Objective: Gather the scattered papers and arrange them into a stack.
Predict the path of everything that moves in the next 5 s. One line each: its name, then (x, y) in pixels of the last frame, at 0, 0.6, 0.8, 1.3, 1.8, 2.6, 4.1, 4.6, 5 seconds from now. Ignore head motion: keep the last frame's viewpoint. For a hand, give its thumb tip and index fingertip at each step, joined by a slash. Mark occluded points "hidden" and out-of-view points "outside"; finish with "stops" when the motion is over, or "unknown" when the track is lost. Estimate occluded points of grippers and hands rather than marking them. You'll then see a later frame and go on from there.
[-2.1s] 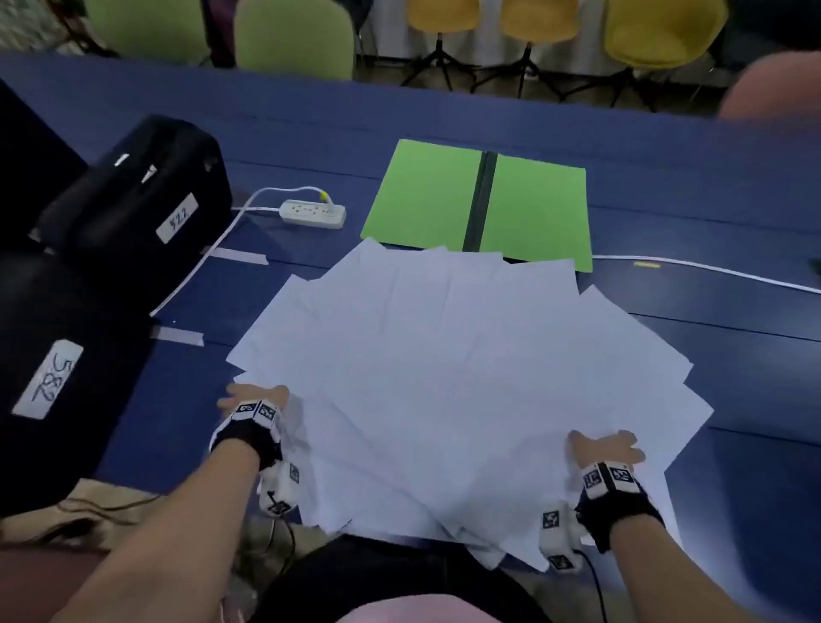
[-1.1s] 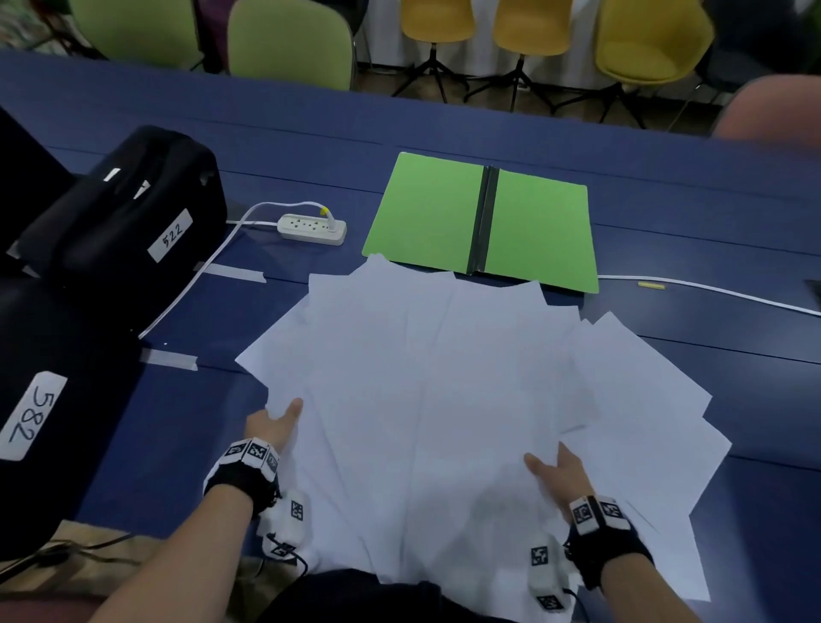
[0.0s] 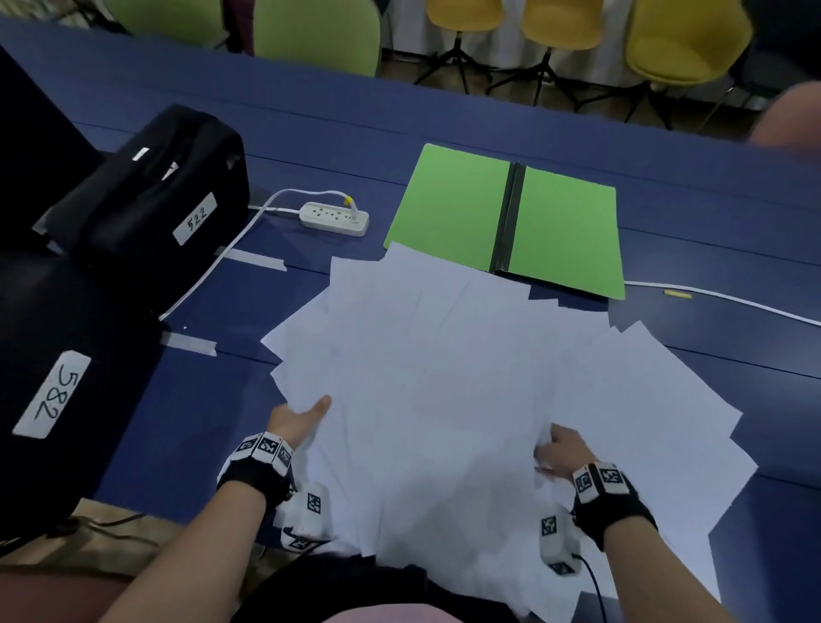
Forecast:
pile of white paper sheets: (443, 411) (441, 407) (427, 417) (427, 408) (433, 407) (437, 414) (486, 419) (494, 417) (483, 417)
left hand: (329, 401)/(306, 409) (289, 379)/(295, 405) (307, 369)/(302, 400) (285, 386)/(278, 403) (271, 370)/(268, 374) (245, 266)/(246, 281) (354, 411)/(321, 393) (356, 418)/(324, 404) (359, 420)/(322, 404)
right hand: (543, 454)/(529, 447) (536, 437)/(536, 421) (490, 439)/(496, 431) (522, 415)/(526, 411) (540, 437)/(549, 431) (523, 434)/(554, 429) (648, 479)/(710, 456) (656, 478)/(723, 484) (635, 464)/(701, 489)

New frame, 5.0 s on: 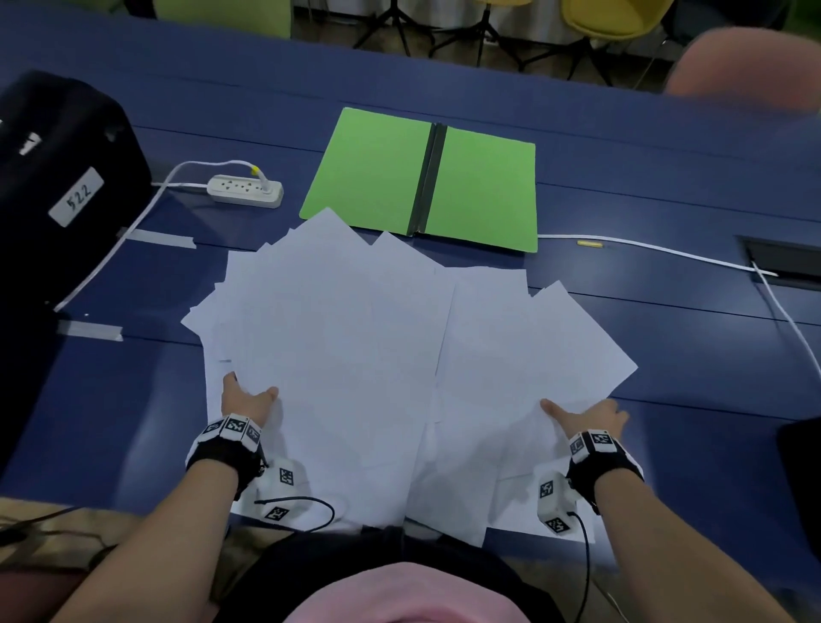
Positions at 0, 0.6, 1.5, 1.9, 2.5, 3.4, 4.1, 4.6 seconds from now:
pile of white paper sheets: (398, 375) (381, 375) (394, 361) (396, 346) (356, 380) (352, 371) stops
left hand: (274, 389)/(237, 378) (279, 382)/(239, 375) (281, 388)/(239, 378) (279, 393)/(237, 380) (268, 357)/(243, 370) (278, 403)/(238, 378) (257, 404)/(242, 382) (280, 376)/(242, 377)
right hand: (540, 404)/(599, 420) (499, 395)/(527, 404) (610, 370)/(598, 365) (633, 320)/(618, 310) (415, 378)/(444, 369) (458, 388)/(457, 372) (468, 402)/(459, 388) (481, 402)/(471, 392)

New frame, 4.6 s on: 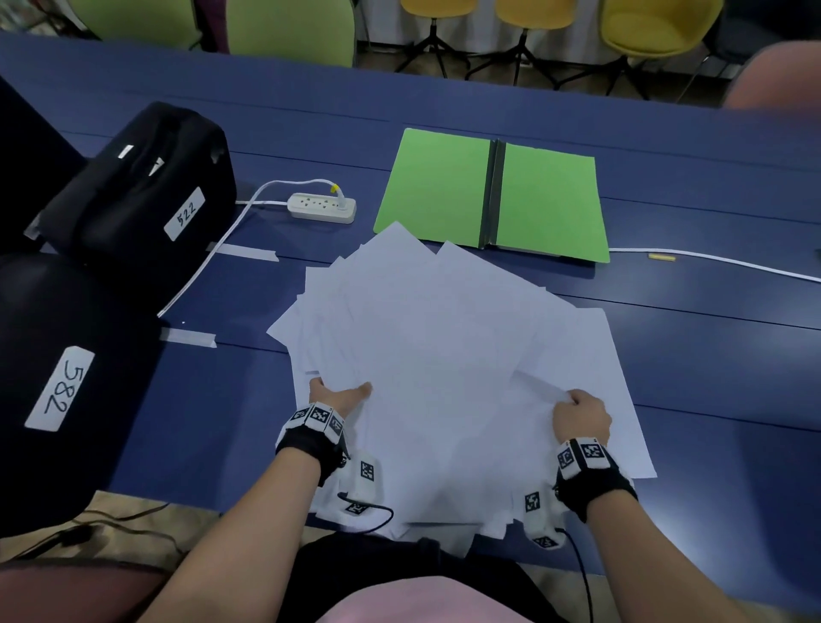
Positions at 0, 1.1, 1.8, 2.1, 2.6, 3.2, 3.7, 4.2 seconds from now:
left hand: (369, 384)/(327, 384) (360, 400)/(320, 387) (362, 377)/(337, 389) (363, 392)/(339, 387) (346, 402)/(335, 382) stops
right hand: (571, 415)/(558, 405) (482, 401)/(489, 412) (499, 358)/(503, 362) (532, 366)/(552, 353) (532, 393)/(522, 388) (570, 390)/(638, 389) (543, 384)/(562, 382) (586, 387)/(588, 384)

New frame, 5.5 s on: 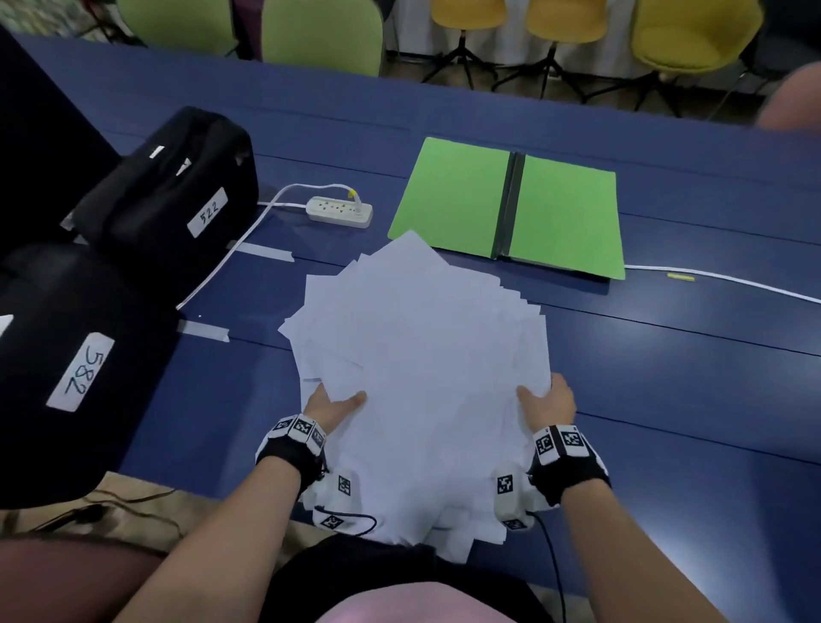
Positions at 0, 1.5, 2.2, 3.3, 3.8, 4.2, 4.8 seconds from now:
pile of white paper sheets: (426, 392) (415, 388) (432, 391) (457, 388) (438, 383) (427, 361) (422, 306)
left hand: (368, 392)/(349, 381) (344, 416)/(341, 385) (384, 385)/(378, 368) (361, 353)/(335, 367) (330, 347)/(322, 335) (266, 288)/(274, 253) (315, 268)/(315, 256)
right hand: (523, 387)/(537, 382) (524, 335)/(513, 329) (500, 399)/(527, 393) (530, 419)/(556, 424) (532, 420)/(554, 418) (536, 426)/(554, 425) (527, 420)/(540, 426)

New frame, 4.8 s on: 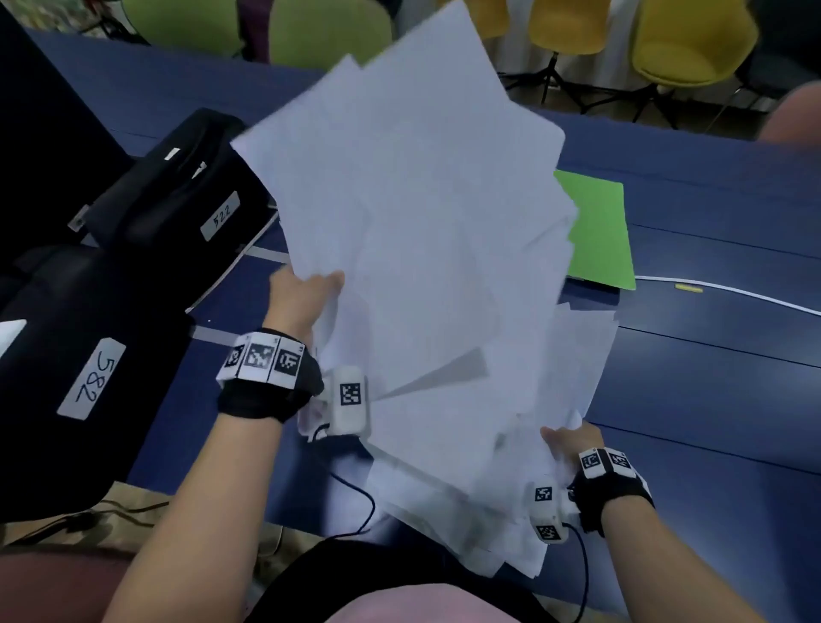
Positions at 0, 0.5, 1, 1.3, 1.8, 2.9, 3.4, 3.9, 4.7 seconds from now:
pile of white paper sheets: (443, 315) (466, 399) (471, 386) (472, 383) (465, 391) (476, 394) (467, 392) (466, 395) (463, 408)
left hand: (340, 275)/(341, 264) (351, 389)/(356, 382) (409, 369)/(393, 362) (383, 330)/(375, 342) (348, 345)/(345, 349) (411, 360)/(409, 355) (386, 360)/(394, 363) (386, 358)/(388, 360) (386, 375)/(380, 370)
right hand: (544, 431)/(556, 436) (557, 400)/(564, 413) (513, 402)/(538, 408) (533, 409)/(543, 407) (536, 412)/(544, 412) (527, 404)/(539, 403) (538, 356)/(560, 336) (538, 354)/(542, 350) (550, 393)/(554, 395)

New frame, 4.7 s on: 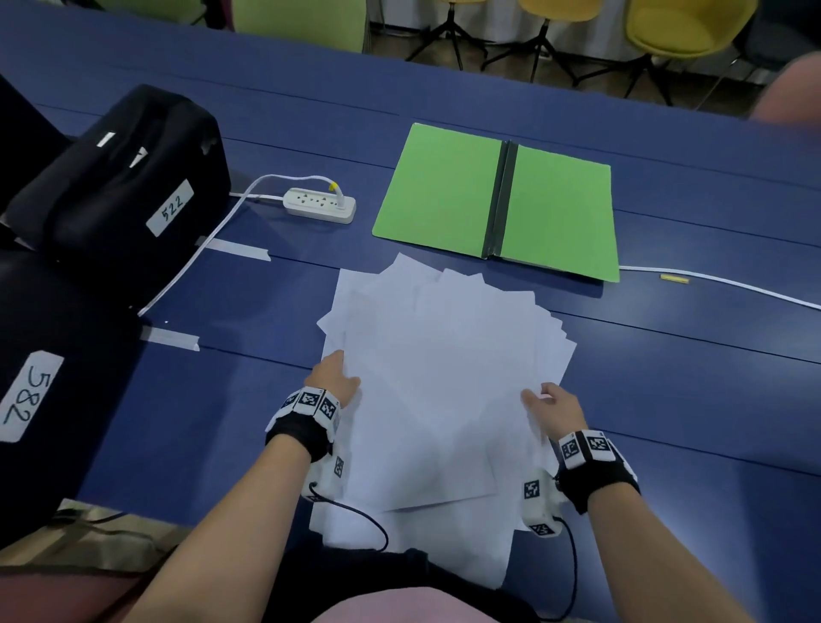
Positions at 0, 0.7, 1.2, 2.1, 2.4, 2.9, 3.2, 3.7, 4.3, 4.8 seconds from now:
pile of white paper sheets: (436, 411) (438, 410) (445, 407) (453, 408) (449, 408) (446, 407) (444, 410) (446, 414) (462, 414) (456, 418)
left hand: (355, 378)/(349, 373) (348, 383)/(344, 391) (347, 347)/(336, 350) (397, 346)/(393, 361) (332, 345)/(315, 346) (318, 337)/(314, 346) (297, 378)/(303, 377) (308, 369)/(301, 367) (306, 420)/(306, 416) (349, 395)/(345, 403)
right hand: (527, 394)/(530, 395) (541, 412)/(558, 406) (519, 406)/(539, 403) (500, 407)/(528, 407) (518, 421)/(533, 415) (520, 419)/(537, 417) (525, 420)/(543, 421) (527, 423)/(543, 428) (556, 417)/(569, 438) (545, 425)/(573, 431)

